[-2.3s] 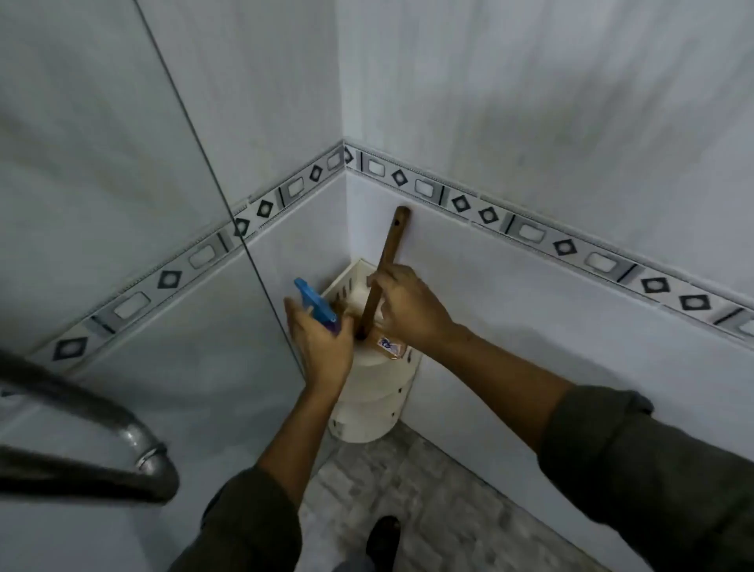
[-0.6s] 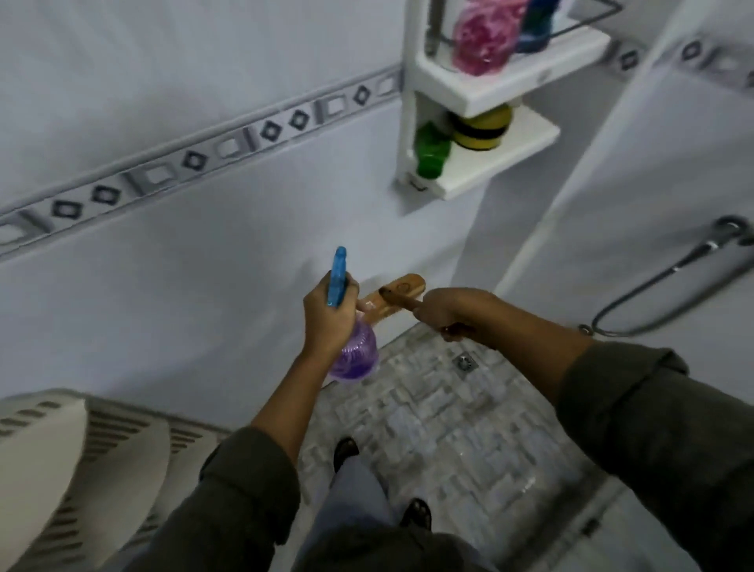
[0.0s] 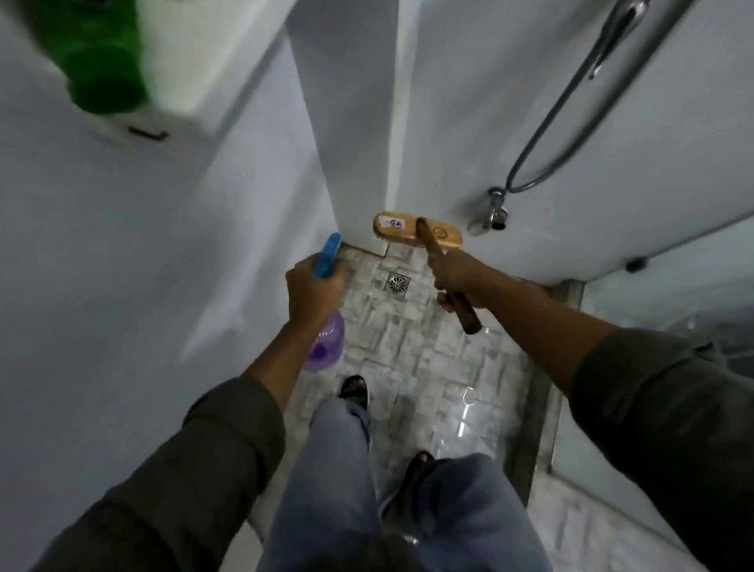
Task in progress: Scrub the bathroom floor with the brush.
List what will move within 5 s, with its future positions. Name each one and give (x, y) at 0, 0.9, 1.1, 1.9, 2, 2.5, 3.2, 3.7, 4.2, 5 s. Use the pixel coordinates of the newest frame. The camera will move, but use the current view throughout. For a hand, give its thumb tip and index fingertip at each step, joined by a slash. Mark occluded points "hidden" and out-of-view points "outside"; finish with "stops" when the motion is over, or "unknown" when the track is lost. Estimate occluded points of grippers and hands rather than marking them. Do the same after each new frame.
purple spray bottle with blue nozzle: (324, 316) (327, 338) (328, 344) (327, 341) (327, 338) (324, 328) (317, 333) (312, 334) stops
wooden scrub brush with handle: (431, 248) (380, 305) (379, 318) (371, 322) (370, 317) (360, 297) (355, 291) (352, 274) stops
left hand: (341, 260)/(335, 281) (342, 309)/(336, 317) (344, 315)/(336, 323) (343, 310)/(333, 321) (344, 306)/(334, 317) (333, 296)/(326, 308) (324, 304)/(321, 314) (318, 306)/(314, 315) stops
right hand: (434, 258)/(434, 273) (382, 318)/(384, 320) (382, 330)/(385, 333) (376, 333)/(378, 334) (373, 325)/(374, 328) (363, 307)/(365, 314) (351, 299)/(347, 305) (345, 287)/(342, 291) (340, 282)/(334, 288) (344, 291)/(341, 297)

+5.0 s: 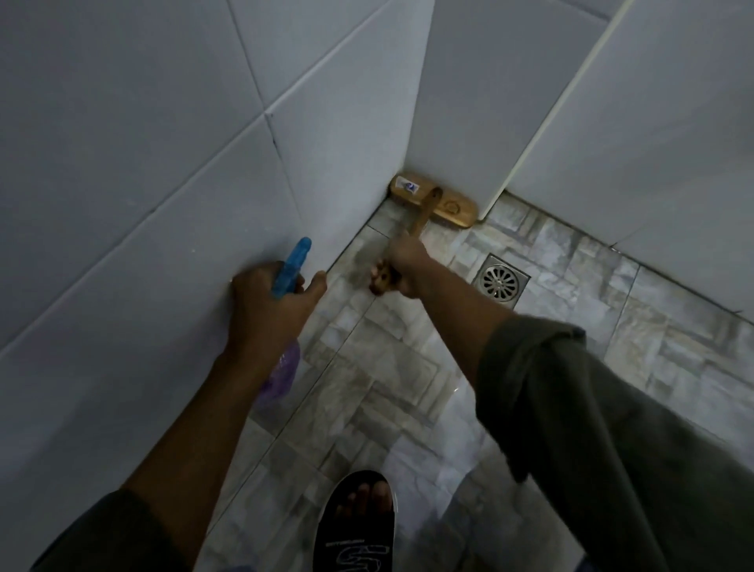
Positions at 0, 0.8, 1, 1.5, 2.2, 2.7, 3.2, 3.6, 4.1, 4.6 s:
purple spray bottle with blue nozzle: (284, 344) (283, 363) (288, 389) (275, 408) (297, 395) (257, 373) (228, 426) (210, 474) (179, 489) (198, 493)
wooden scrub brush with handle: (426, 212) (408, 242) (408, 296) (402, 333) (394, 325) (383, 286) (373, 308) (341, 333) (288, 383) (297, 410)
left hand: (321, 273)/(302, 294) (326, 291)/(304, 310) (335, 313)/(310, 339) (332, 321)/(301, 347) (362, 308)/(328, 331) (316, 291)/(285, 313) (284, 334)/(257, 361) (262, 379)/(233, 408) (238, 382)/(213, 411) (249, 392)/(227, 418)
right hand: (393, 254)/(385, 265) (421, 270)/(425, 292) (430, 336)/(438, 355) (425, 372)/(432, 389) (418, 356)/(430, 378) (400, 313)/(408, 335) (396, 346)/(407, 363) (367, 370)/(379, 373) (316, 420)/(333, 416) (321, 445)/(340, 437)

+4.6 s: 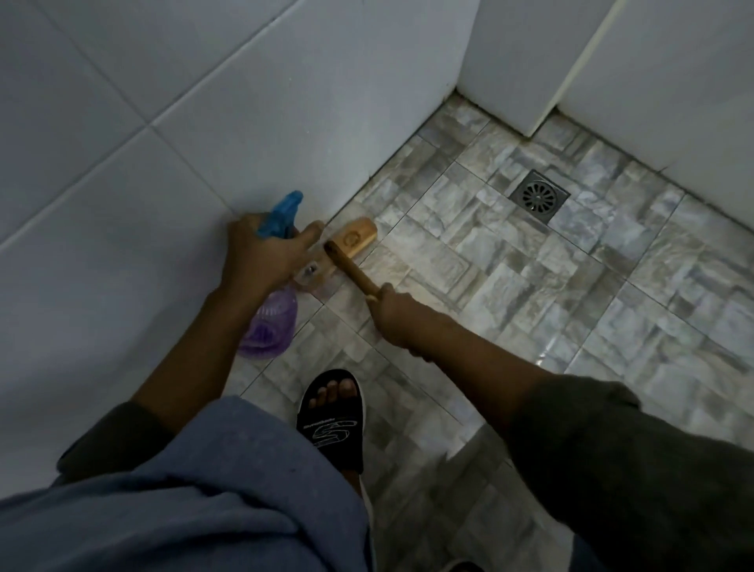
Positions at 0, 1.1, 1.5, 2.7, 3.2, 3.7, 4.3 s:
purple spray bottle with blue nozzle: (275, 296) (263, 317) (263, 309) (284, 293) (298, 283) (312, 269) (310, 257)
wooden scrub brush with handle: (348, 267) (354, 270) (363, 292) (367, 223) (421, 200) (400, 193) (426, 180)
left hand: (318, 223)/(298, 246) (335, 256)/(304, 264) (325, 240)/(295, 257) (343, 233)/(320, 244) (356, 223)/(330, 238) (364, 214)/(343, 227) (361, 203)/(337, 218)
right hand: (367, 293)/(381, 299) (372, 294)/(389, 300) (388, 317)/(402, 323) (387, 244)/(402, 251) (438, 229)/(448, 244) (418, 215)/(429, 227) (447, 203)/(459, 221)

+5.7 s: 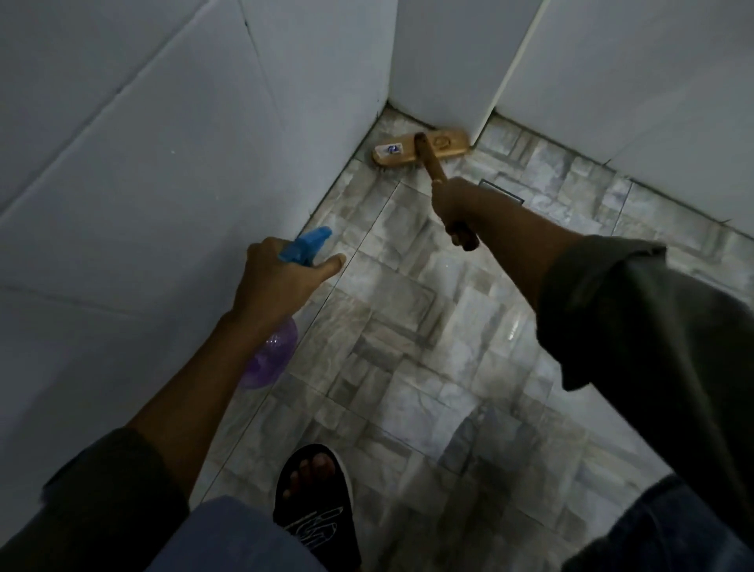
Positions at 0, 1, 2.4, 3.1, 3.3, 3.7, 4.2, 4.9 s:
purple spray bottle with blue nozzle: (278, 324) (335, 336) (230, 402) (232, 425) (222, 441) (230, 445) (254, 441) (336, 407)
wooden scrub brush with handle: (429, 160) (452, 251) (382, 341) (326, 347) (372, 381) (348, 362) (389, 388) (442, 409)
left hand: (342, 255)/(306, 279) (405, 275)/(370, 288) (289, 320)/(263, 340) (293, 342)/(266, 359) (288, 356)/(260, 364) (292, 364)/(267, 371) (320, 363)/(294, 372) (417, 348)/(387, 354)
right hand: (437, 184)/(443, 205) (462, 272)/(461, 292) (406, 376)/(412, 401) (349, 371)/(360, 392) (398, 406)/(412, 427) (387, 392)/(398, 411) (413, 416)/(430, 440) (465, 431)/(478, 454)

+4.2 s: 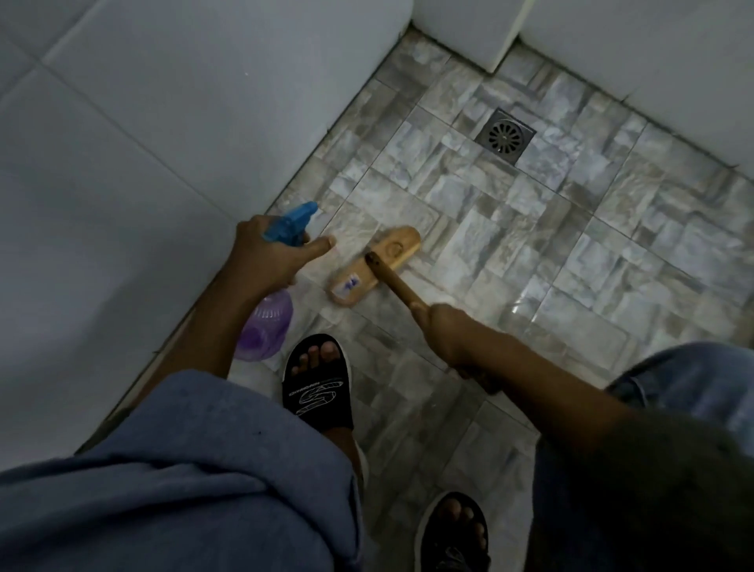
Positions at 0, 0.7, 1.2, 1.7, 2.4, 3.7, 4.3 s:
purple spray bottle with blue nozzle: (271, 298) (343, 278) (396, 278) (401, 269) (385, 266) (401, 238) (417, 214)
wooden scrub brush with handle: (391, 280) (436, 299) (519, 316) (527, 310) (471, 346) (540, 261) (556, 200)
left hand: (331, 237)/(308, 247) (419, 233)/(392, 239) (471, 256)/(444, 251) (478, 252)/(444, 251) (457, 241)/(426, 243) (472, 208)/(440, 213) (490, 186)/(456, 192)
right hand: (410, 302)/(424, 329) (455, 315)/(465, 342) (535, 342)/(526, 371) (513, 335)/(489, 355) (451, 369)/(421, 389) (534, 277)/(516, 296) (546, 225)/(525, 247)

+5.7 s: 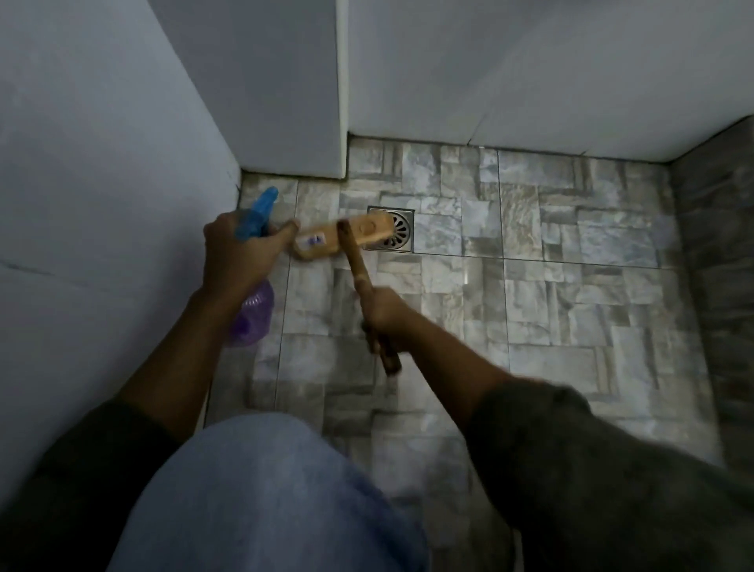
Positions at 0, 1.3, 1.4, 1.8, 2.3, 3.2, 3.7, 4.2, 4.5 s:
purple spray bottle with blue nozzle: (252, 285) (271, 282) (290, 283) (313, 274) (375, 252) (346, 243) (310, 244) (303, 251) (316, 254)
wooden scrub brush with handle: (353, 255) (376, 243) (395, 219) (480, 263) (475, 260) (473, 239) (418, 175) (445, 166) (394, 156)
left hand: (293, 215)/(275, 228) (333, 215)/(303, 226) (354, 222)/(324, 230) (385, 227)/(358, 235) (439, 205)/(407, 220) (393, 186)/(369, 201) (348, 181)/(327, 191) (340, 188)/(318, 198) (350, 196)/(329, 200)
right hand: (355, 272)/(356, 300) (387, 283)/(388, 304) (406, 245)/(405, 267) (476, 290)/(463, 303) (476, 287)/(467, 307) (473, 266)/(463, 285) (423, 196)/(418, 219) (431, 186)/(425, 207) (381, 181)/(382, 198)

